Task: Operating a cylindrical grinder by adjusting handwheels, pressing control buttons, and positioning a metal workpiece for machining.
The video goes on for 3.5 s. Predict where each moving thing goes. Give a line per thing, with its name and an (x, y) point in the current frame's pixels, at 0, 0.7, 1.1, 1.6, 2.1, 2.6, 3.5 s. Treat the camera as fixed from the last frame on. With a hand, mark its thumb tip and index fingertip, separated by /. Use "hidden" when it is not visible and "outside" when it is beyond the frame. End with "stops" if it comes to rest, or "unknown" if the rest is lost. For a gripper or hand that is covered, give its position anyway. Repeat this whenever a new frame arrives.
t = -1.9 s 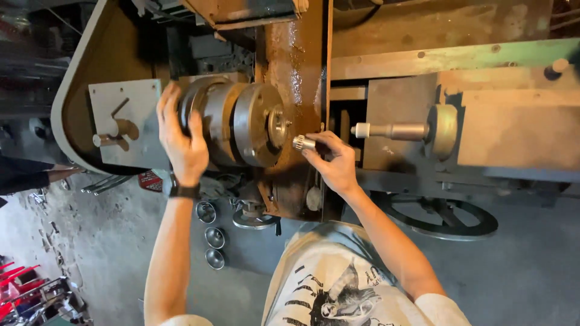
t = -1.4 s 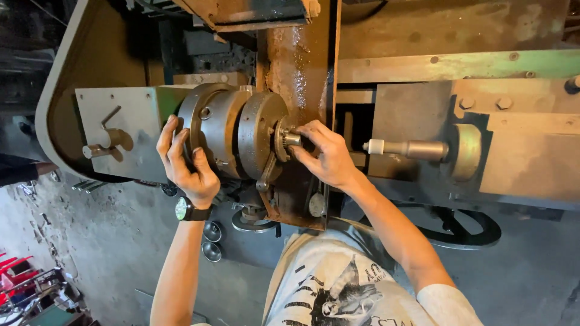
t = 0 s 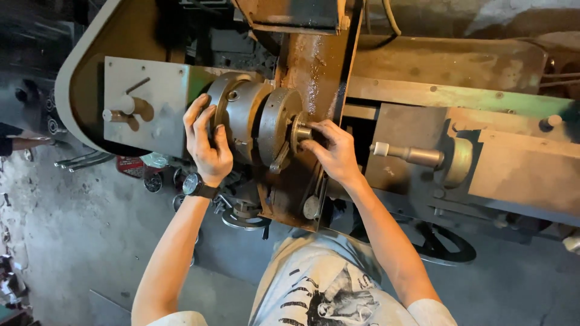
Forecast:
round steel chuck: (254, 122) (253, 121) (253, 122) (253, 124) (249, 124) (247, 124) (265, 102)
metal hook wrench: (322, 195) (322, 195) (322, 195) (322, 195) (322, 195) (302, 194) (251, 209)
left hand: (218, 124)/(215, 107) (219, 123)/(215, 105) (215, 125)/(214, 107) (212, 130)/(196, 111) (215, 128)/(201, 113) (216, 126)/(192, 106) (334, 109)/(333, 109)
right hand: (301, 140)/(308, 126) (324, 74)/(290, 79) (319, 77)/(299, 84) (342, 177)/(350, 168) (305, 218)/(319, 204) (311, 218)/(319, 211) (265, 221)/(261, 221)

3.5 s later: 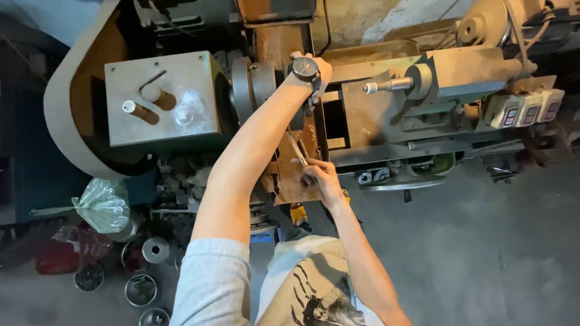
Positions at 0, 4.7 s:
metal hook wrench: (298, 150) (329, 148)
large spoked handwheel with crank: (402, 184) (387, 189)
left hand: (322, 76)/(319, 80) (350, 250)/(337, 237)
right hand: (305, 170)/(302, 172) (428, 197)/(430, 190)

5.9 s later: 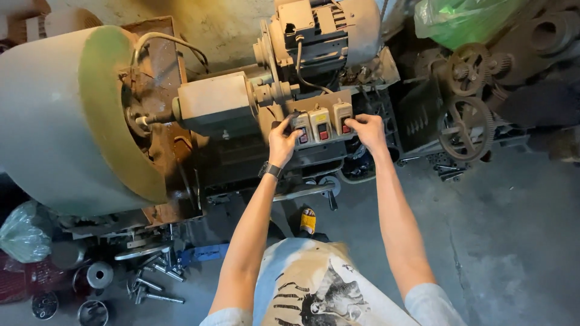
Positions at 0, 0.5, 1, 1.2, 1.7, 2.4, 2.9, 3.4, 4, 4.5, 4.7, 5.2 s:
left hand: (306, 132)/(295, 114) (282, 184)/(277, 169) (180, 283)/(177, 288) (181, 268)/(182, 280) (138, 268)/(144, 273) (144, 247)/(124, 261) (140, 247)/(124, 261) (144, 249)/(124, 264) (155, 244)/(120, 253) (160, 250)/(120, 255) stops
right hand: (344, 121)/(349, 120) (360, 142)/(363, 142) (331, 201)/(338, 204) (327, 198)/(331, 203) (272, 217)/(277, 221) (329, 208)/(333, 212) (335, 206)/(338, 210) (272, 221)/(277, 223) (321, 210)/(325, 213) (321, 209)/(324, 211) (282, 219)/(284, 221) (291, 219)/(295, 220)

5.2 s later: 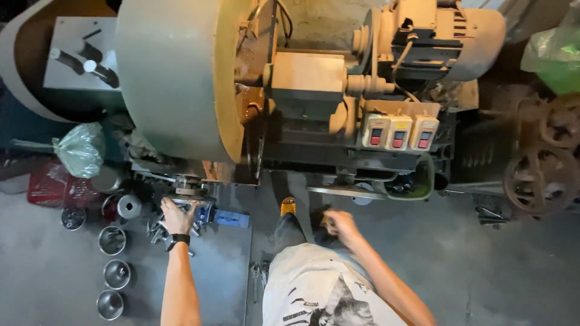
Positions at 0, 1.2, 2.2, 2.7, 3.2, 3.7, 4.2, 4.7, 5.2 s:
right hand: (325, 214)/(329, 216) (301, 209)/(305, 214) (334, 213)/(336, 218) (313, 212)/(317, 216) (372, 212)/(373, 219) (307, 209)/(309, 213) (351, 219)/(354, 223) (366, 214)/(371, 219) (299, 210)/(302, 215)

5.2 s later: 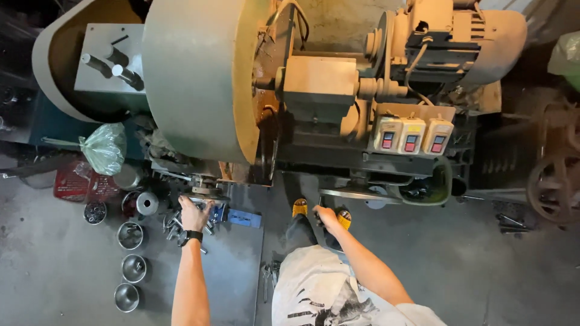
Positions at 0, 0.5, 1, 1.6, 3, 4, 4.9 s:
large spoked handwheel with crank: (360, 196) (360, 196) (357, 196) (361, 196) (356, 194) (352, 187) (352, 187)
left hand: (212, 203)/(182, 197) (212, 202)/(183, 196) (211, 202)/(182, 195) (212, 204)/(185, 197) (251, 224)/(233, 215) (389, 162)/(397, 141) (296, 175)/(275, 160)
right hand: (312, 210)/(314, 215) (382, 219)/(385, 224) (352, 217)/(354, 222) (351, 219)/(352, 223) (351, 220)/(353, 224) (407, 168)/(419, 144) (415, 189)/(427, 175)

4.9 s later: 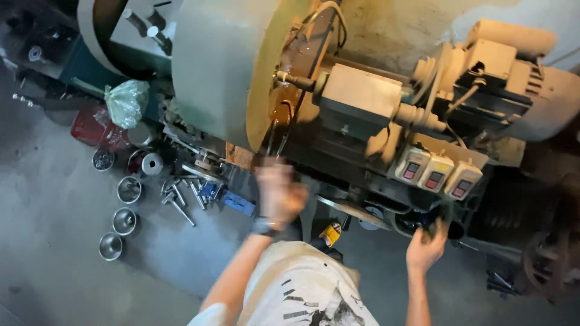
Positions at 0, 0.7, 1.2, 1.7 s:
curved gray-green chuck guard: (231, 68) (212, 5) outside outside
left hand: (302, 186)/(286, 166) (166, 50)/(118, 5) unknown
right hand: (419, 230)/(435, 220) (328, 219)/(338, 226) unknown

